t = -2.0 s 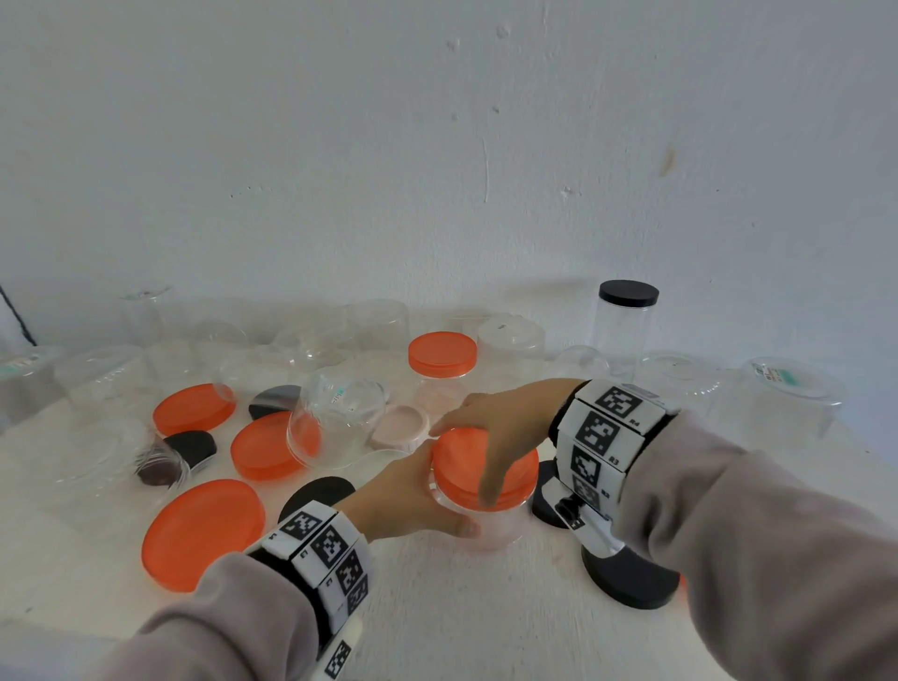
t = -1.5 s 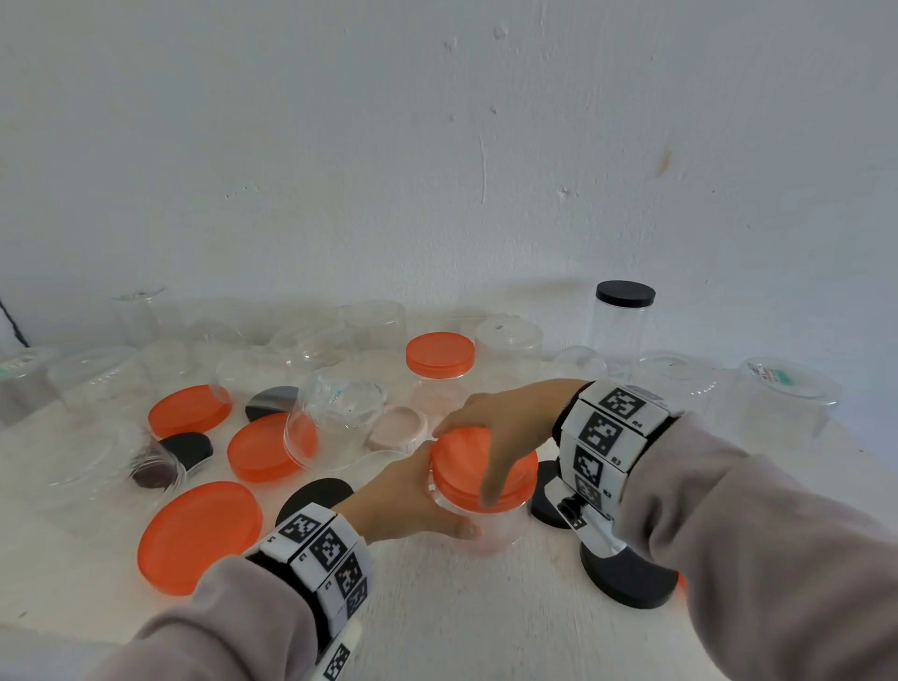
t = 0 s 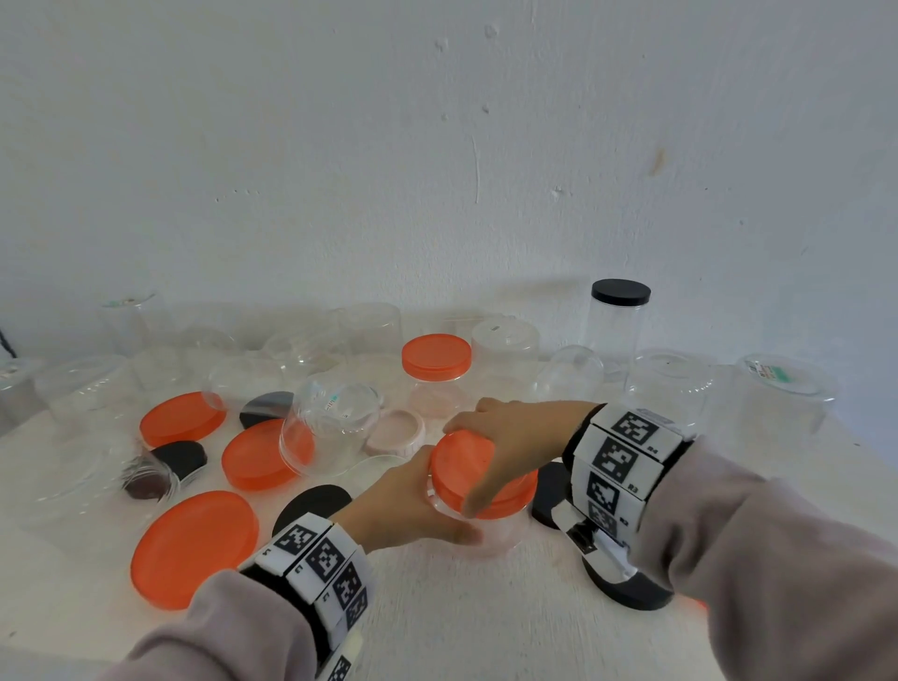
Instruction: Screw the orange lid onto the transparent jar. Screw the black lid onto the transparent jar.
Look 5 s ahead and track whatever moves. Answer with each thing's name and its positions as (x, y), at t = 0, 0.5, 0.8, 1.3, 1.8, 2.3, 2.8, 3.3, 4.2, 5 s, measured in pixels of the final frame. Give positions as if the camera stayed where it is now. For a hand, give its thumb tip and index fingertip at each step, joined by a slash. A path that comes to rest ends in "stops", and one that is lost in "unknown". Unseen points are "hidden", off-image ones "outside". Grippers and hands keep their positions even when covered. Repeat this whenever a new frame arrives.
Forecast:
orange screw lid: (481, 473) (483, 473) (483, 475) (482, 476) (482, 477) (481, 473) (486, 474) (492, 465) (540, 389) (595, 363)
short wide transparent jar: (481, 525) (483, 525) (482, 527) (482, 528) (482, 529) (481, 529) (484, 528) (488, 525) (530, 436) (586, 400)
tall transparent jar: (567, 378) (567, 378) (567, 378) (567, 378) (567, 378) (567, 378) (567, 378) (567, 378) (630, 336) (730, 344)
left hand: (482, 537)/(460, 446) (482, 537)/(460, 449) (484, 536)/(460, 441) (485, 538)/(459, 445) (486, 541)/(460, 447) (486, 541)/(463, 449) (489, 543)/(466, 445) (499, 534)/(459, 406) (548, 437)/(511, 352) (610, 392)/(576, 348)
right hand: (458, 513)/(441, 430) (447, 503)/(443, 428) (460, 509)/(427, 433) (456, 511)/(432, 431) (460, 517)/(435, 428) (443, 504)/(446, 427) (451, 470)/(453, 423) (564, 420)/(502, 387) (610, 397)/(620, 317) (722, 390)/(789, 342)

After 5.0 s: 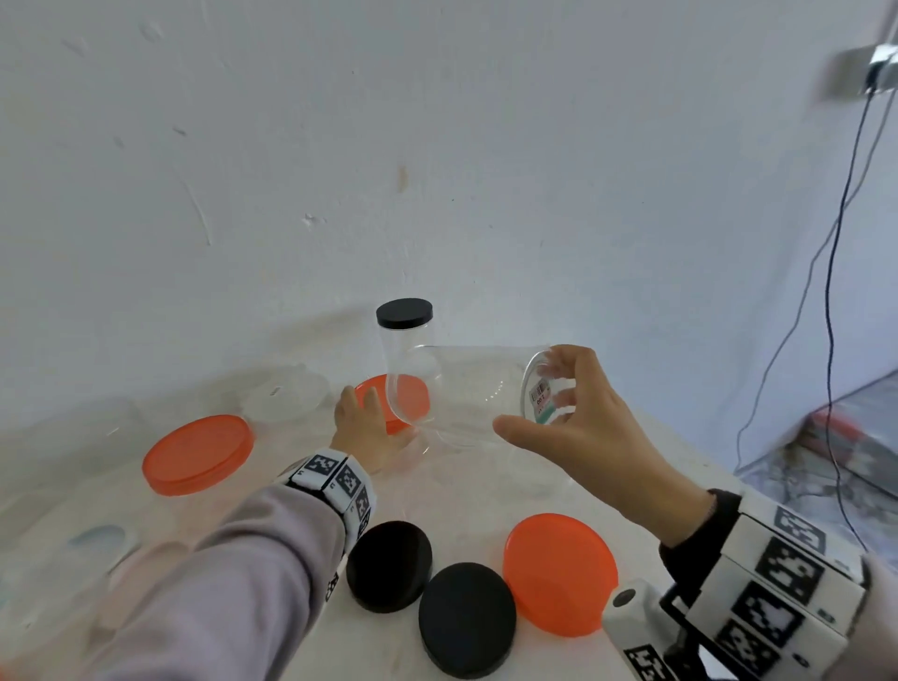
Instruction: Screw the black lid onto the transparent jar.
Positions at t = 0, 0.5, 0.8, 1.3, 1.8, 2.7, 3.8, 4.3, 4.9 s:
tall transparent jar: (473, 395) (451, 413) (438, 442) (398, 492) (311, 554) (307, 598) (302, 633) stops
small black screw lid: (389, 566) (389, 566) (398, 563) (330, 544) (183, 492) (264, 511) (290, 514) stops
left hand: (417, 425)/(374, 386) (435, 544)/(424, 448) (418, 587)/(409, 507) (352, 559)/(326, 551) (192, 467)/(196, 465) (292, 537)/(303, 472) (331, 606)/(284, 489) (330, 607)/(283, 490) (328, 599)/(283, 490)
right hand: (495, 418)/(537, 350) (492, 421)/(523, 388) (478, 463)/(493, 430) (442, 514)/(433, 513) (320, 675)/(330, 548) (308, 632)/(306, 494) (268, 591)/(222, 492) (296, 583)/(205, 531) (280, 601)/(213, 507)

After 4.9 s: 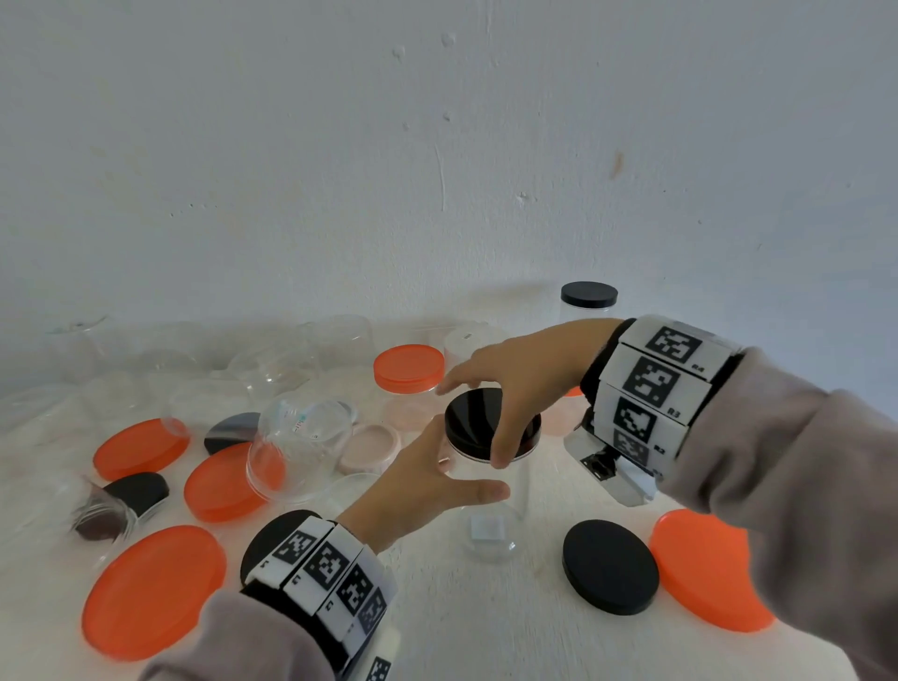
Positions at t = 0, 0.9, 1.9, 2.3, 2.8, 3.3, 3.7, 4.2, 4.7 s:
right hand: (487, 468)/(440, 396) (463, 462)/(458, 402) (483, 467)/(439, 402) (466, 465)/(450, 400) (467, 466)/(449, 401) (474, 471)/(439, 400) (458, 460)/(450, 396) (457, 455)/(451, 402) (458, 458)/(443, 400)

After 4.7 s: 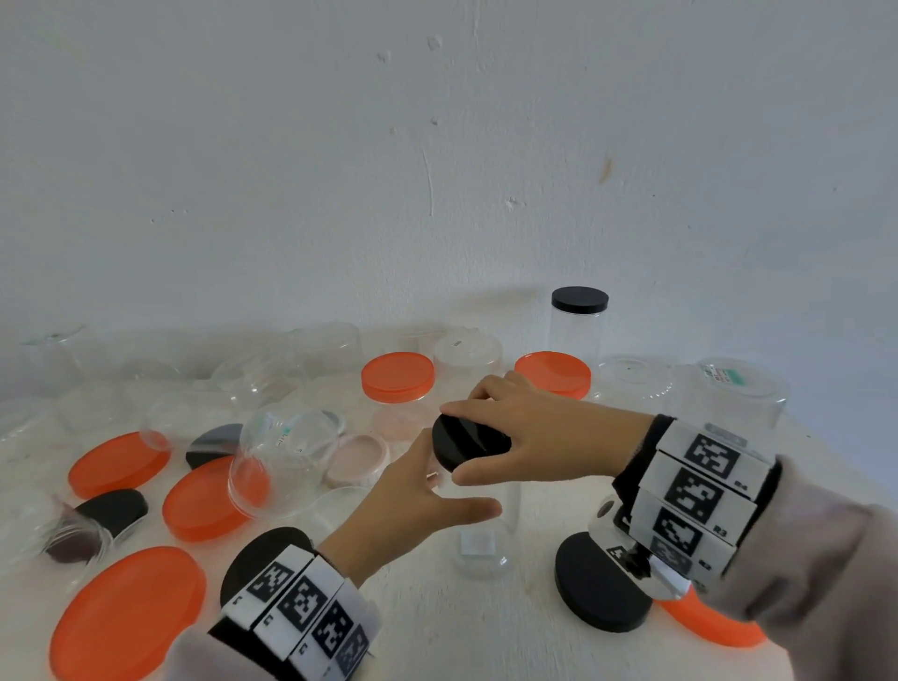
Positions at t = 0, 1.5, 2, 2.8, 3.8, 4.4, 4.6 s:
tall transparent jar: (480, 517) (588, 403) (706, 336) (706, 362) (700, 358) stops
small black screw lid: (476, 445) (577, 339) (720, 285) (713, 313) stops
tall transparent jar with green label: (735, 403) (741, 419) (882, 416) outside (775, 427) (592, 453) (521, 481)
larger black screw lid: (602, 583) (602, 583) (602, 583) (602, 583) (596, 576) (440, 445) (405, 422)
left hand: (506, 501)/(472, 419) (615, 379)/(571, 296) (748, 319)/(696, 258) (739, 333)/(690, 300) (632, 620)/(628, 529) (478, 447)/(464, 434) (434, 423)/(431, 400)
right hand: (446, 473)/(430, 412) (709, 412)/(712, 352) (835, 472)/(817, 380) outside (793, 439)/(749, 452) (576, 508)/(570, 486) (505, 545)/(520, 480)

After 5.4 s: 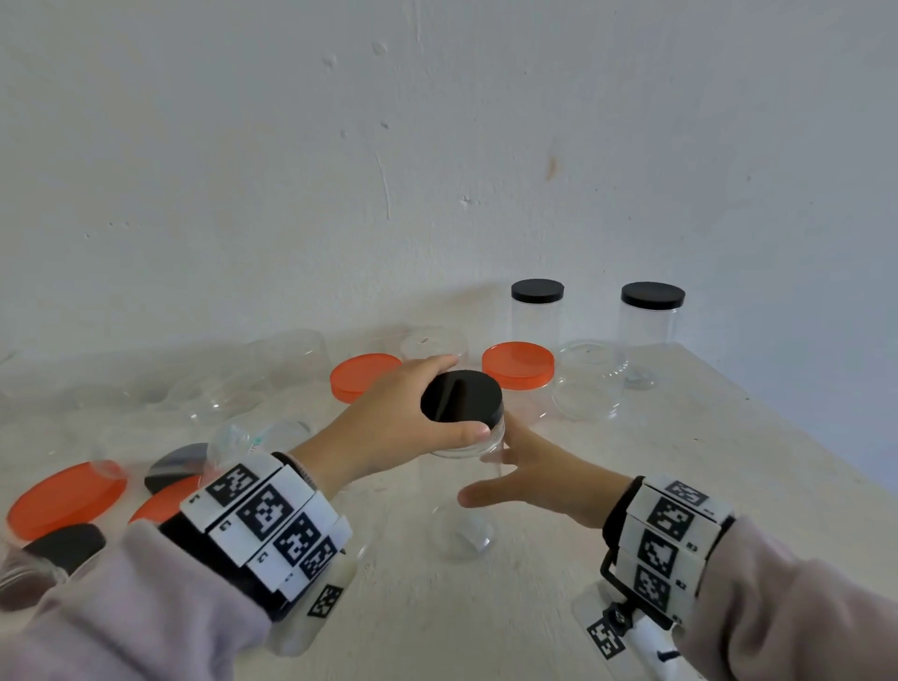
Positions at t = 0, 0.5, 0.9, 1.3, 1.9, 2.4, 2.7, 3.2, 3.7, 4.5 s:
larger black screw lid: (462, 400) (455, 410) (455, 413) (458, 412) (461, 416) stops
left hand: (487, 425)/(464, 352) (480, 458)/(440, 353) (474, 479)/(444, 390) (479, 483)/(450, 396) stops
right hand: (452, 496)/(462, 400) (464, 499)/(467, 399) (448, 436)/(432, 360) (449, 448)/(404, 389) (409, 450)/(440, 398) (465, 456)/(411, 400) (491, 448)/(406, 410) (453, 463)/(413, 401) (420, 462)/(433, 402) (410, 455)/(445, 401)

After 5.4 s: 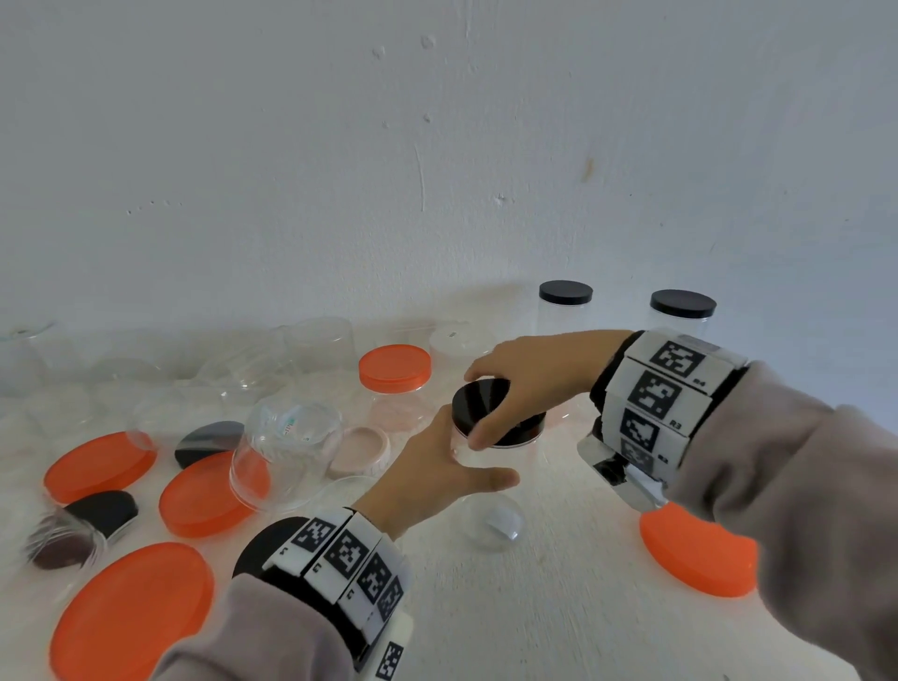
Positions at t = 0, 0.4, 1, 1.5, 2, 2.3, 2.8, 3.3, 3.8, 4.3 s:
right hand: (464, 445)/(462, 389) (474, 447)/(453, 388) (470, 447)/(456, 389) (471, 442)/(453, 386) (471, 442)/(455, 386) (462, 441)/(471, 396) (462, 436)/(474, 397) (457, 434)/(470, 399) (462, 438)/(438, 395) (458, 439)/(441, 393)

